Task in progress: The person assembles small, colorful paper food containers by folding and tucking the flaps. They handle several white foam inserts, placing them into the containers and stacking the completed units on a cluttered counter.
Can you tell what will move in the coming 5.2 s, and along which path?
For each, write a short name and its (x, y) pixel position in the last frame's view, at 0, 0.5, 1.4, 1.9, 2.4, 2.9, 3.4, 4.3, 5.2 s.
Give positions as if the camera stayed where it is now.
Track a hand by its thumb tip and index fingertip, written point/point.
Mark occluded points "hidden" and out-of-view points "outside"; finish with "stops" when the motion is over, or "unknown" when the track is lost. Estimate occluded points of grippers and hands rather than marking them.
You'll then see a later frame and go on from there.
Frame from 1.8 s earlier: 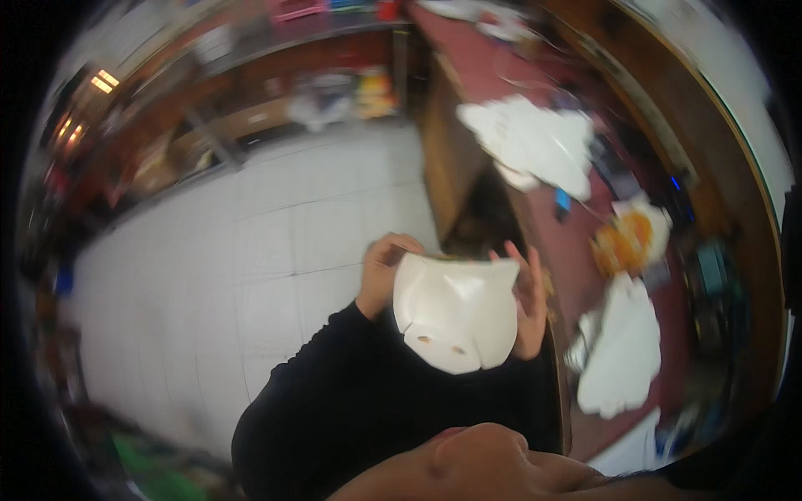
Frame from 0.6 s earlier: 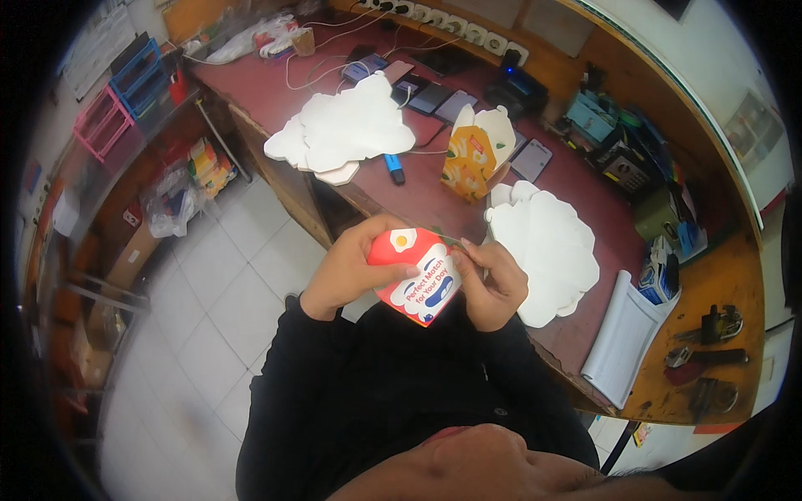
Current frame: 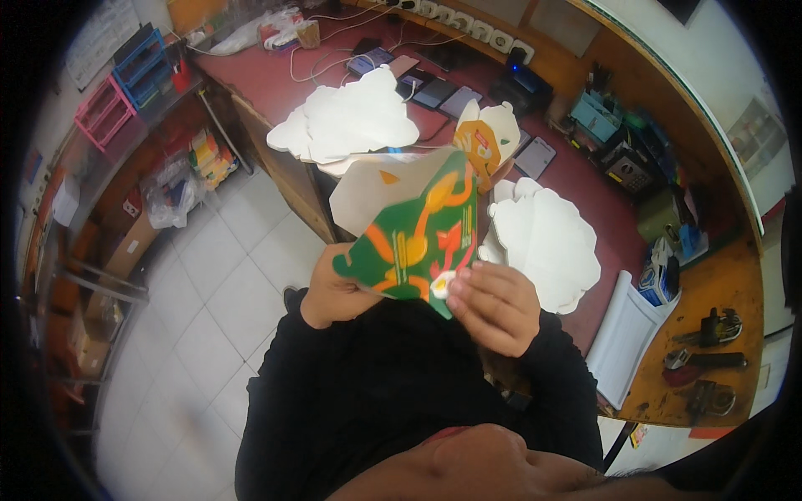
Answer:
green, red and blue paper food container: (411, 232) (394, 228) (395, 225) (386, 218) (407, 242) (400, 241) (398, 235) (397, 262) (400, 327)
left hand: (399, 281)/(406, 254) (405, 269)/(396, 232) (404, 240)/(391, 213) (398, 238)/(384, 208) (419, 269)/(413, 228) (399, 259)/(397, 240) (406, 247)/(407, 232) (412, 266)/(408, 256) (427, 340)/(427, 325)
right hand: (460, 294)/(454, 295) (440, 276)/(442, 268) (436, 256)/(460, 250) (426, 251)/(439, 241) (408, 278)/(413, 198) (440, 246)/(432, 203) (443, 244)/(429, 216) (441, 263)/(438, 257) (448, 342)/(452, 327)

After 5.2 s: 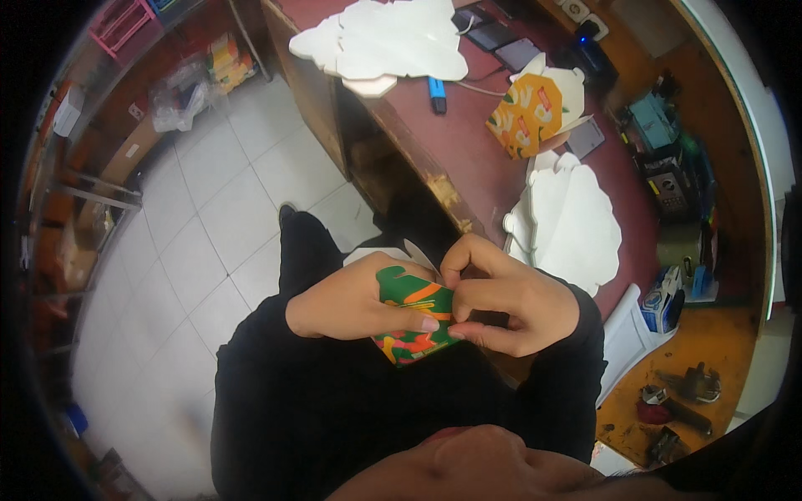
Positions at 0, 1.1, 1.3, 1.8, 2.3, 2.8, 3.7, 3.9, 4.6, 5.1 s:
green, red and blue paper food container: (411, 307) (389, 347) (392, 347) (379, 365) (383, 366) (417, 348) (626, 69) (567, 79) (573, 98) (549, 115)
orange patterned paper food container: (536, 110) (536, 110) (536, 110) (536, 110) (536, 110) (536, 110) (536, 110) (536, 110) (526, 136) (524, 148)
left hand: (439, 330)/(440, 308) (411, 366)/(421, 341) (416, 371)/(421, 347) (409, 407)/(394, 385) (396, 398)/(399, 372) (373, 441)/(253, 374) (521, 108)/(499, 3) (522, 133)/(510, 54) (495, 164)/(506, 94) (493, 173)/(504, 99)
right hand: (461, 338)/(471, 324) (435, 365)/(442, 364) (436, 366)/(441, 367) (427, 403)/(404, 341) (426, 402)/(411, 319) (405, 409)/(461, 267) (586, 117)/(654, 96) (552, 111)/(602, 93) (564, 133)/(604, 78) (549, 160)/(576, 102)

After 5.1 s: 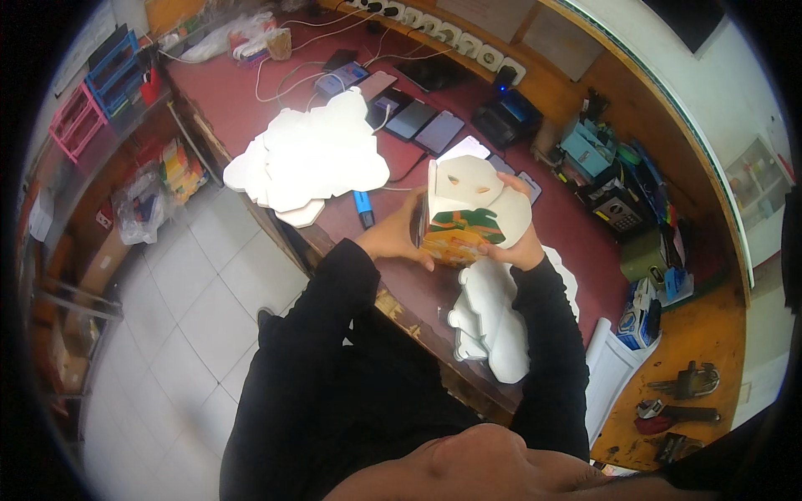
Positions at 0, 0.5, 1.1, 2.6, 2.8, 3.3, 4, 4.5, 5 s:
green, red and blue paper food container: (471, 203) (491, 201) (494, 195) (453, 208) (459, 217) (453, 221) (479, 185) stops
orange patterned paper food container: (456, 238) (462, 229) (468, 227) (445, 239) (443, 245) (442, 247) (462, 213) stops
thick neat stack of white container blanks: (302, 165) (302, 165) (302, 165) (302, 165) (302, 165) (302, 165) (305, 172) (301, 171) (234, 130)
white die-cut container blank with printed back: (318, 150) (318, 150) (318, 150) (318, 150) (318, 150) (318, 150) (311, 149) (350, 69) (642, 335)
left hand: (431, 270)/(430, 190) (438, 274)/(436, 185) (440, 269)/(435, 180) (436, 266)/(431, 184) (436, 269)/(432, 187) (436, 266)/(440, 188) (245, 173)/(238, 179) (244, 172)/(242, 172) (169, 220)/(172, 202)
right hand: (479, 249)/(497, 178) (504, 241)/(520, 172) (507, 227)/(516, 163) (450, 250)/(449, 218) (449, 258)/(447, 239) (468, 259)/(456, 247) (353, 166)/(375, 137) (394, 109)/(411, 82) (629, 366)/(639, 350)

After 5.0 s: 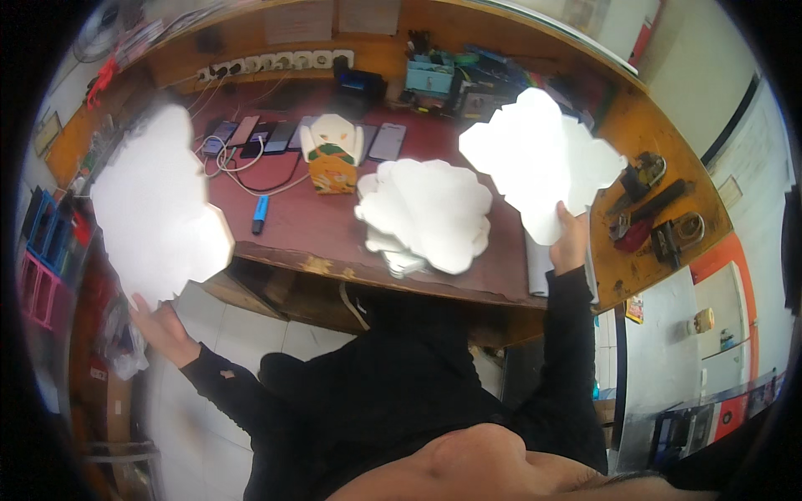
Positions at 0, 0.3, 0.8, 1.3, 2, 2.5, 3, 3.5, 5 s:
thick neat stack of white container blanks: (158, 210) (127, 239) (228, 221) (317, 255) (244, 230) (272, 255) (266, 272) (285, 265) (426, 207)
loose pile of white container blanks: (424, 215) (424, 215) (424, 215) (424, 215) (424, 215) (424, 215) (424, 215) (424, 215) (528, 165)
white die-cut container blank with printed back: (541, 163) (473, 206) (420, 227) (464, 242) (438, 214) (449, 217) (450, 198) (443, 209) (537, 168)
left hand: (138, 295)/(136, 284) (152, 319)/(151, 288) (185, 315)/(179, 295) (234, 298)/(237, 281) (216, 301)/(225, 284) (219, 308)/(223, 294) (213, 327)/(214, 314) (222, 314)/(224, 302) (413, 250)/(389, 245)
right hand: (559, 200)/(562, 184) (497, 230)/(488, 219) (451, 244)/(447, 243) (493, 260)/(497, 248) (476, 226)/(482, 217) (493, 230)/(496, 220) (494, 197)/(492, 183) (493, 207)/(495, 195) (556, 211)/(556, 202)

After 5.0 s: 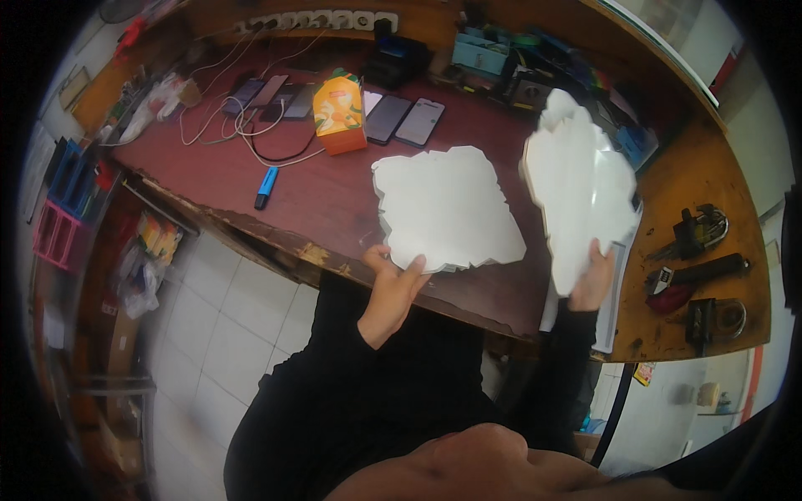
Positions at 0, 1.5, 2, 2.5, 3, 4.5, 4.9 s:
green, red and blue paper food container: (341, 100) (341, 100) (341, 100) (340, 93) (328, 126) (589, 296) (596, 137)
orange patterned paper food container: (341, 124) (341, 124) (341, 124) (346, 115) (326, 152) (549, 315) (574, 151)
thick neat stack of white container blanks: (445, 209) (422, 230) (400, 250) stops
loose pile of white container blanks: (571, 194) (475, 174) (433, 202) (436, 203) (452, 202) (456, 215) (456, 215)
white die-cut container blank with printed back: (584, 188) (485, 173) (455, 212) (457, 211) (471, 209) stops
left hand: (419, 257)/(396, 244) (427, 264)/(390, 196) (365, 233)/(336, 205) (362, 110)/(316, 85) (344, 178)/(282, 140) (452, 359)/(470, 299) (348, 261)/(343, 229)
right hand: (594, 241)/(597, 229) (518, 192)/(522, 184) (505, 209)/(512, 192) (509, 214)/(515, 201) (520, 208)/(530, 193) (546, 330)/(612, 299) (578, 157)/(623, 162)

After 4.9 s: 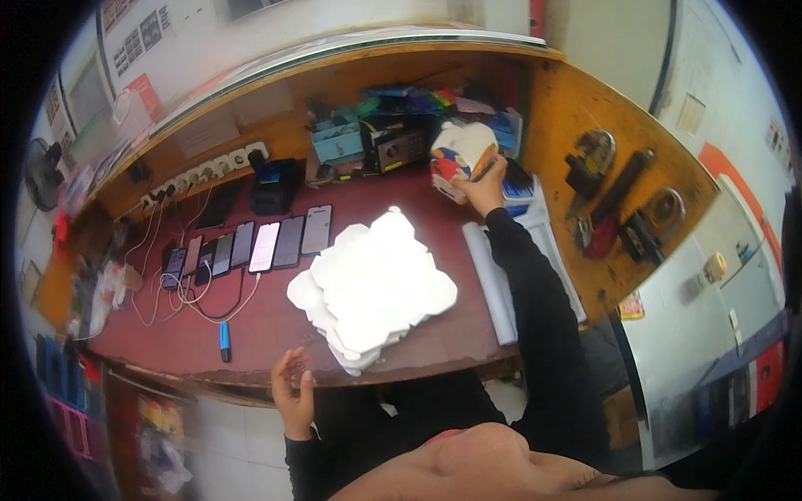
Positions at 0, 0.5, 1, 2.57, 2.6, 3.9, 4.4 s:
green, red and blue paper food container: (462, 153) (430, 172) (430, 172) hidden hidden hidden hidden
orange patterned paper food container: (452, 177) (430, 194) (430, 194) hidden hidden hidden hidden
white die-cut container blank with printed back: (380, 281) (380, 281) (380, 281) (333, 220) (333, 222) (327, 183) (326, 186)
left hand: (309, 374)/(292, 351) (299, 358)/(282, 341) (304, 352)/(287, 335) (287, 214)/(254, 175) (287, 210)/(255, 172) (295, 211)/(285, 187) (312, 218)/(296, 173)
right hand: (456, 180)/(497, 156) (426, 215)/(474, 176) (478, 267)/(492, 241) (401, 174)/(399, 151) (399, 177)/(397, 154) (405, 168)/(408, 147) (382, 190)/(377, 168)

